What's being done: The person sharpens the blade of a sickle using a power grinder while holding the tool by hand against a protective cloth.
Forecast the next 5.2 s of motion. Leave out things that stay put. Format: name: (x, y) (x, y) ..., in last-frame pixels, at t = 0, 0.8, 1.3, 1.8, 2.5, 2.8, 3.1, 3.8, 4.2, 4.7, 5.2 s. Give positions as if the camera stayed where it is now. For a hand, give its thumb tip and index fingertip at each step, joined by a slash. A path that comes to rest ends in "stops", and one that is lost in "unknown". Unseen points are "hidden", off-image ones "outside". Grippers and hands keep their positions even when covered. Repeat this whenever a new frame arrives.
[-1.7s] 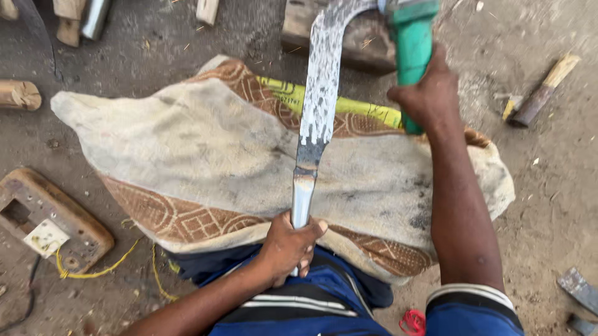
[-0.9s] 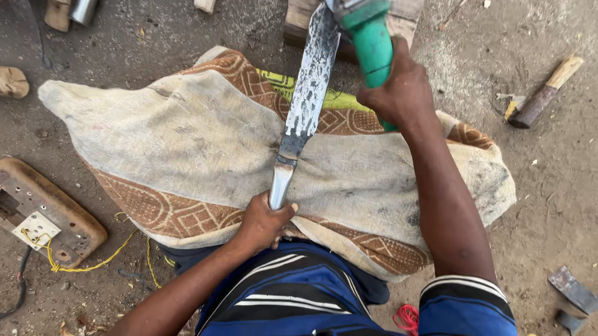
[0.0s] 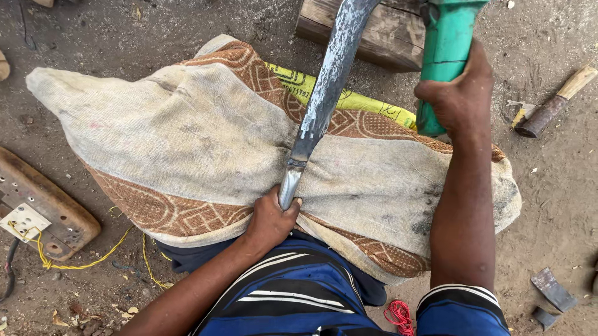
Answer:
curved sickle with metal handle: (316, 117) (319, 117) (316, 111) (316, 110) (319, 112) (318, 108) (316, 107) (318, 106) (325, 105) (322, 99) (318, 98)
green angle grinder: (448, 39) (401, 50) (385, 49) (395, 42) (388, 40) (425, 24) (425, 22) (430, 25) (426, 31) (433, 19) (412, 27)
left hand: (298, 201)/(290, 198) (301, 200)/(294, 196) (299, 196)/(292, 193) (299, 193)/(292, 190) (301, 195)/(294, 193) (300, 196)/(293, 195) (299, 198)/(293, 198) (313, 213)/(302, 218) (325, 216)/(312, 221) (324, 217)/(311, 223) (301, 214)/(290, 208)
right hand: (416, 90)/(451, 40) (393, 101)/(424, 46) (388, 105)/(415, 45) (392, 97)/(422, 41) (386, 90)/(414, 38) (390, 81)/(426, 35) (395, 81)/(433, 37) (403, 81)/(437, 40) (398, 84)/(435, 42) (403, 78)/(439, 38) (398, 81)/(432, 33)

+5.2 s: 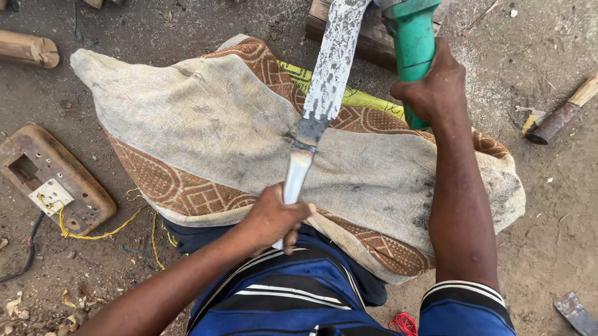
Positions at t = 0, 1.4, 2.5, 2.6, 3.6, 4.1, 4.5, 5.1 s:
curved sickle with metal handle: (323, 98) (281, 23) (282, 25) (286, 22) (290, 25) (297, 23) (300, 13) (292, 60)
green angle grinder: (413, 39) (367, 55) (352, 63) (370, 54) (420, 23) (407, 34) (415, 11) (405, 38)
left hand: (302, 206)/(293, 200) (188, 92)/(177, 74) (184, 90)/(175, 71) (184, 91)/(175, 71) (189, 99)/(183, 77) (194, 98)/(187, 75) (200, 96)/(193, 79) (242, 115)/(234, 97)
right hand: (400, 88)/(432, 46) (370, 116)/(389, 68) (368, 122)/(384, 75) (367, 119)/(389, 71) (404, 76)/(439, 32) (398, 87)/(427, 42) (387, 80)/(418, 39) (403, 87)/(435, 52)

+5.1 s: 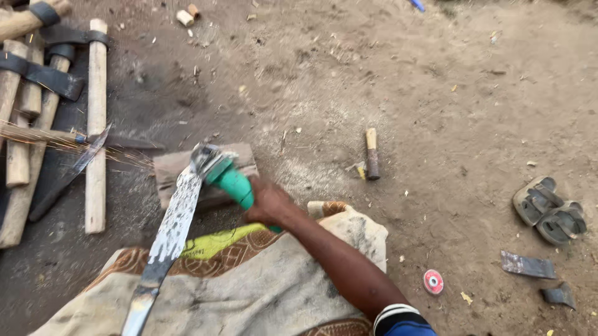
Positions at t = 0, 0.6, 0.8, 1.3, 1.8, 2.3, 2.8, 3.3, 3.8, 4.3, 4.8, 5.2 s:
curved sickle with metal handle: (168, 243) (184, 245) (179, 233) (181, 233) (181, 240) (177, 240) (171, 254) (160, 209) (145, 222) (148, 202) (153, 196) (157, 211)
green angle grinder: (232, 182) (243, 171) (243, 154) (242, 157) (243, 170) (252, 152) (280, 153) (240, 154) (201, 205) (230, 156) (228, 155) (215, 188)
left hand: (146, 314)/(132, 305) outside outside outside outside outside outside (130, 295)/(113, 297) (123, 284)/(115, 289) (131, 265)/(131, 264) (137, 267)/(132, 255) (161, 271)/(155, 260)
right hand: (253, 207)/(258, 175) (258, 199)/(261, 163) (257, 196)/(264, 160) (255, 199)/(258, 160) (255, 196)/(260, 159) (257, 196)/(268, 165) (273, 174)/(274, 154) (257, 193)/(258, 161) (233, 232)/(228, 195) (240, 198)/(246, 167) (237, 201)/(243, 171) (241, 216)/(240, 181)

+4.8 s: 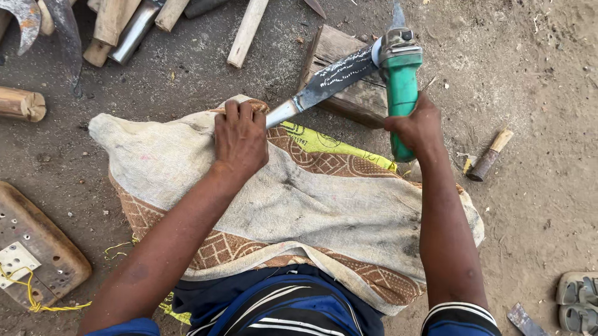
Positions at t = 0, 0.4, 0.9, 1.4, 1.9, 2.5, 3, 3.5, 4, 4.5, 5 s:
curved sickle with metal handle: (329, 81) (328, 98) (320, 125) (320, 116) stops
green angle grinder: (402, 86) (364, 109) (359, 138) (401, 100) (368, 112) (383, 91) (370, 128) (367, 133) (363, 122) (386, 78) (376, 101)
left hand: (255, 135)/(254, 121) (274, 152)/(272, 139) (284, 192)/(279, 183) (391, 180)/(370, 159) (394, 125)/(392, 130) (406, 112)/(401, 126) (400, 134)/(393, 148) (397, 135)/(390, 140) (397, 116)/(393, 122) (404, 111)/(404, 123) (406, 104)/(402, 113)
right hand: (378, 135)/(398, 110) (372, 151)/(388, 118) (382, 174)/(387, 135) (392, 151)/(411, 120) (370, 162)/(393, 139) (379, 148)/(403, 131) (382, 172)/(397, 157) (378, 165)/(392, 147) (379, 154)/(395, 131) (382, 130)/(404, 117) (376, 140)/(402, 115)

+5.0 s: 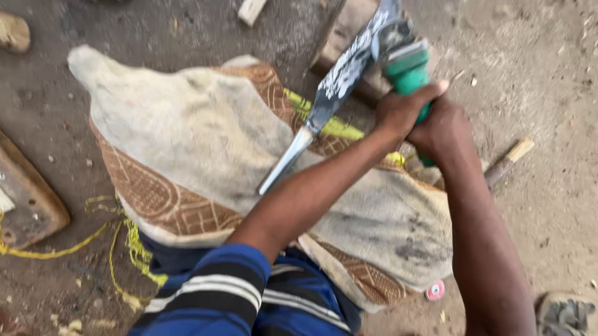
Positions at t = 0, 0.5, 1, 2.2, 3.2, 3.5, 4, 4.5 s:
curved sickle with metal handle: (335, 87) (335, 87) (335, 87) (335, 87) (338, 82) (334, 57) (361, 92) (366, 76)
green angle grinder: (408, 75) (399, 63) (398, 75) (400, 118) (477, 114) (482, 104) (476, 110) (443, 111)
left hand: (443, 85)/(431, 95) (438, 70)/(433, 76) (431, 89)/(426, 96) (444, 125)/(431, 128) (289, 157)/(275, 144) (258, 113)/(252, 89) (284, 121)/(283, 95) (285, 110)/(281, 95)
right hand: (397, 119)/(432, 97) (398, 108)/(429, 89) (400, 124)/(426, 112) (413, 153)/(430, 137) (450, 136)/(466, 111) (458, 137)/(476, 111) (440, 150)/(468, 125) (414, 147)/(451, 118)

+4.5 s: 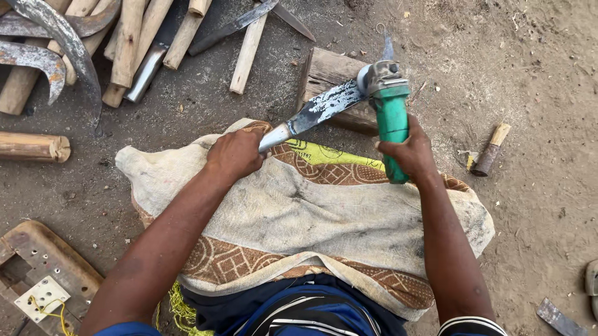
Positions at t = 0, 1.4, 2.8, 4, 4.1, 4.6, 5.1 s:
curved sickle with metal handle: (322, 107) (326, 103) (317, 107) (322, 99) (318, 97) (323, 98) (318, 95)
green angle grinder: (391, 114) (411, 93) (351, 120) (374, 121) (365, 122) (375, 101) (364, 110)
left hand: (262, 154)/(256, 144) (250, 150)/(256, 140) stops
right hand: (379, 150)/(401, 117) (384, 131)/(409, 102) (361, 161)/(374, 126) (369, 162)/(386, 126) (370, 162)/(385, 125) (371, 147)/(389, 117) (368, 147)/(383, 114)

